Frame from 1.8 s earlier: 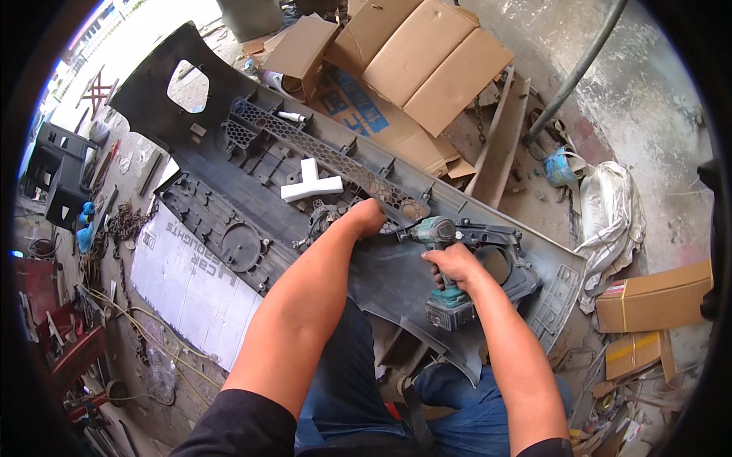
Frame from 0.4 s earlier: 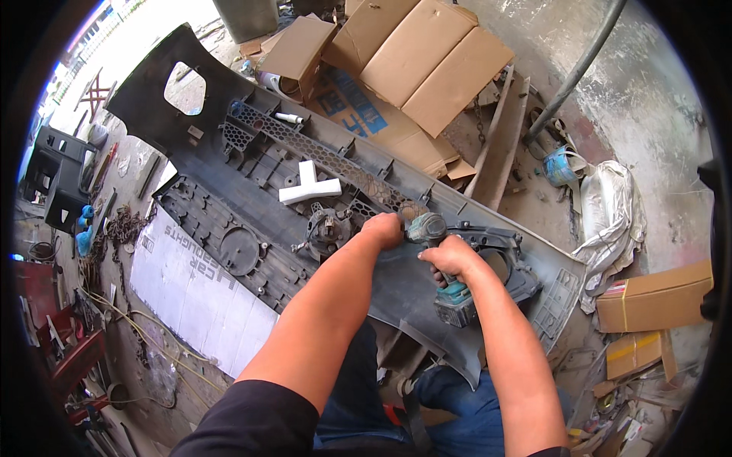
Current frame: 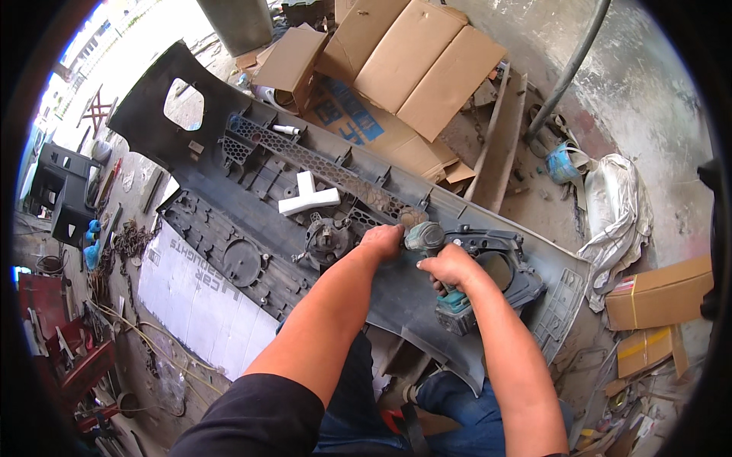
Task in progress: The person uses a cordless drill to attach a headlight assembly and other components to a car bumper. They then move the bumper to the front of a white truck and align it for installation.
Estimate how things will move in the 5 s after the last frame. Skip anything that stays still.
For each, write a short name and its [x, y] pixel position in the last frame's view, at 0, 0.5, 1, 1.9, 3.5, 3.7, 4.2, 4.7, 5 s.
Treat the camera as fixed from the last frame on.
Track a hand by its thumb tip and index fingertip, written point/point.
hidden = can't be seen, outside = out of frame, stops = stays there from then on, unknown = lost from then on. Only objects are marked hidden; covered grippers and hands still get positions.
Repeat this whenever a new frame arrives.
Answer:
teal cordless drill: [440, 268] [442, 272] [453, 267] [452, 247] [447, 232] [454, 218] [452, 227] stops
left hand: [397, 246]/[397, 238] [400, 244]/[399, 236] [404, 238]/[396, 230] [323, 192]/[329, 192] [304, 158]/[309, 160] [306, 186]/[319, 187] [332, 189]/[343, 189] [311, 170]/[364, 173] [306, 168]/[364, 169]
right hand: [419, 264]/[428, 275] [420, 267]/[429, 280] [432, 257]/[440, 264] [436, 231]/[440, 241] [442, 210]/[442, 220] [445, 195]/[445, 206] [437, 206]/[441, 217] stops

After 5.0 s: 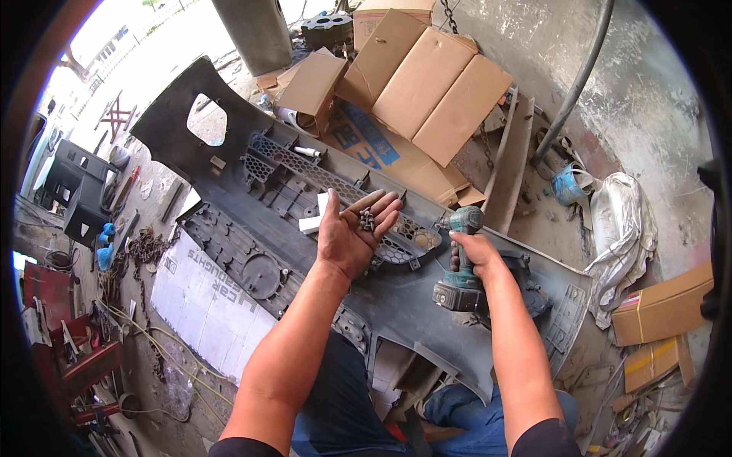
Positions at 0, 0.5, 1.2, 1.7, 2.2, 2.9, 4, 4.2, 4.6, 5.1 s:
teal cordless drill: [462, 250] [465, 250] [461, 245] [463, 238] [464, 240] [488, 251] [569, 328] [570, 330] [581, 314] [595, 309]
handful of small screws: [367, 219] [365, 219] [365, 218] [365, 217] [374, 222] hidden [411, 218] hidden hidden hidden
left hand: [331, 189]/[384, 192] [334, 186]/[382, 191] [340, 187]/[381, 193] [347, 189]/[377, 191] [365, 197]/[382, 196] [400, 218]/[407, 221] [414, 202]/[421, 202] [374, 186]/[388, 193] [308, 217]/[314, 216] [392, 248]/[381, 249]
right hand: [450, 232]/[454, 243] [452, 231]/[455, 243] [442, 228]/[448, 237] [440, 224]/[446, 231] [443, 224]/[450, 234] [476, 232]/[475, 244] [577, 327]/[554, 318] [580, 325]/[558, 314] [588, 313]/[569, 301] [595, 304]/[580, 292]

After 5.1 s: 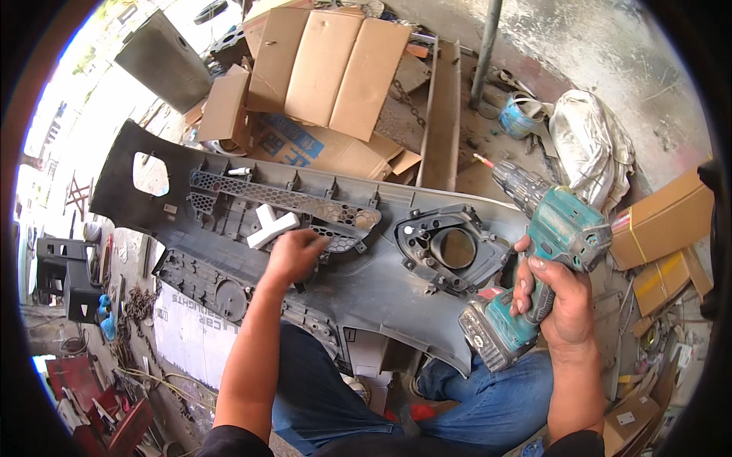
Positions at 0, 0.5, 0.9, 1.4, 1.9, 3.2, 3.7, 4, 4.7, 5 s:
teal cordless drill: [543, 263] [562, 269] [568, 272] [566, 271] [570, 267] [543, 262] [531, 266] [522, 259] [508, 218] [512, 226]
black fog light housing with LED strip: [453, 248] [454, 247] [459, 235] [457, 200] [445, 226] [400, 241] [400, 234] [390, 253] [398, 259] [404, 260]
left hand: [326, 242]/[320, 245] [424, 281]/[425, 271] [422, 224]/[415, 223] [425, 188]/[422, 183] [417, 259]/[425, 253] [341, 231]/[362, 224] [345, 227]/[367, 221] [329, 241]/[353, 228] [347, 236]/[373, 230] [353, 239]/[378, 237]
right hand: [539, 258]/[521, 244] [557, 264]/[540, 251] [562, 270]/[551, 256] [560, 265]/[548, 251] [557, 262]/[551, 250] [529, 257]/[526, 249] [515, 261]/[514, 250] [503, 250]/[504, 247] [481, 249]/[463, 225] [486, 260]/[476, 230]

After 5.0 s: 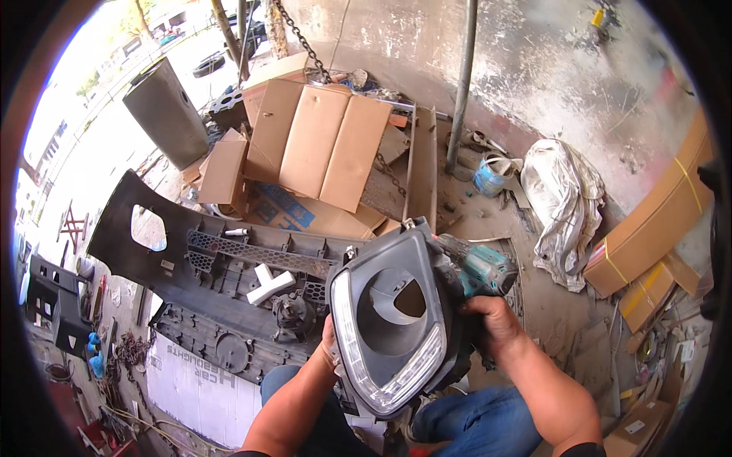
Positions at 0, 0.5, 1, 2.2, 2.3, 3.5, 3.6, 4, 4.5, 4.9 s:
teal cordless drill: [483, 278] [483, 278] [487, 278] [489, 279] [489, 280] [561, 332] [587, 314] [633, 339] [452, 334] [241, 280]
black fog light housing with LED strip: [392, 315] [397, 316] [400, 313] [419, 294] [420, 295] [460, 366] [486, 367] [567, 322] [456, 368] [210, 291]
round fog lamp: [293, 314] [293, 314] [293, 314] [293, 314] [297, 310] [159, 411] outside hidden hidden hidden
left hand: [347, 300]/[368, 297] [347, 301]/[367, 300] [356, 301]/[377, 297] [299, 327]/[269, 297] [297, 328]/[273, 301] [178, 456]/[134, 408] outside unknown
right hand: [463, 308]/[452, 285] [464, 297]/[446, 286] [461, 289]/[449, 281] [469, 271]/[471, 263] [469, 274]/[472, 265] [530, 358]/[529, 333] [562, 348]/[553, 322] [626, 316]/[617, 312] [498, 330]/[503, 328] [221, 256]/[239, 257]

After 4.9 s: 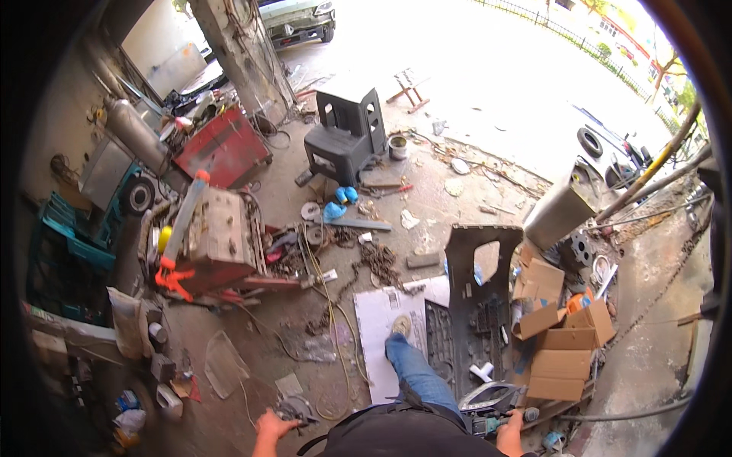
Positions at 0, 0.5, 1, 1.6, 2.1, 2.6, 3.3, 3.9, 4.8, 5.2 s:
teal cordless drill: [503, 423] [522, 303] [540, 274] [522, 150] [482, 86] [449, 47] [379, 30] [352, 26] [268, 40] [255, 44]
black fog light housing with LED strip: [492, 400] [500, 275] [514, 253] [508, 141] [485, 85] [434, 54] [368, 35] [342, 35] [264, 46] [252, 49]
round fog lamp: [294, 411] [299, 321] [328, 170] [353, 79] [345, 53] [324, 51] [309, 45] [261, 42] [221, 59] [201, 69]
left hand: [300, 424]/[269, 414] [304, 332]/[274, 329] [332, 176]/[302, 177] [359, 80]/[335, 81] [350, 54]/[331, 57] [330, 50]/[312, 57] [315, 43]/[301, 53] [266, 41]/[255, 49] [225, 58]/[216, 65] [204, 68]/[195, 75]
right hand: [509, 412]/[509, 414] [523, 290]/[525, 294] [533, 259]/[533, 264] [525, 144]/[526, 147] [493, 80]/[493, 83] [439, 49]/[440, 50] [377, 29]/[378, 29] [347, 30]/[347, 30] [266, 41]/[268, 41] [253, 45]/[256, 45]

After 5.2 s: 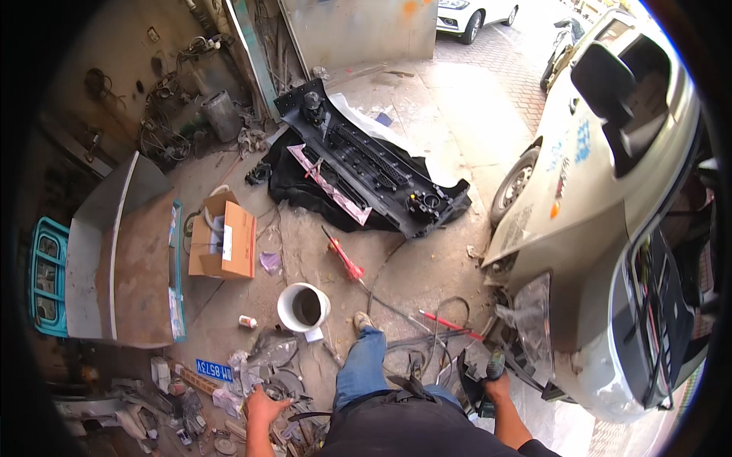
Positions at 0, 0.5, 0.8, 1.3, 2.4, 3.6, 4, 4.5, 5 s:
teal cordless drill: [493, 372] [482, 311] [470, 280] [464, 270] [467, 263] [455, 196] [455, 196] [448, 196] [421, 203]
black fog light housing with LED strip: [470, 380] [451, 310] [447, 283] [449, 263] hidden hidden hidden hidden hidden
round fog lamp: [282, 388] [293, 239] [310, 201] [367, 182] [388, 188] stops
left hand: [290, 403]/[258, 387] [290, 251]/[268, 225] [312, 205]/[293, 181] [364, 183]/[355, 167] [393, 180]/[388, 176] [390, 213]/[392, 214] [391, 209]/[389, 211] [398, 203]/[400, 204] [410, 198]/[413, 199]
right hand: [484, 379]/[495, 368] [469, 315]/[477, 310] [458, 283]/[470, 280] [456, 269]/[463, 271] [459, 261]/[463, 265] [451, 191]/[455, 193] [449, 190]/[453, 193] [440, 191]/[443, 193] [414, 198]/[415, 202]

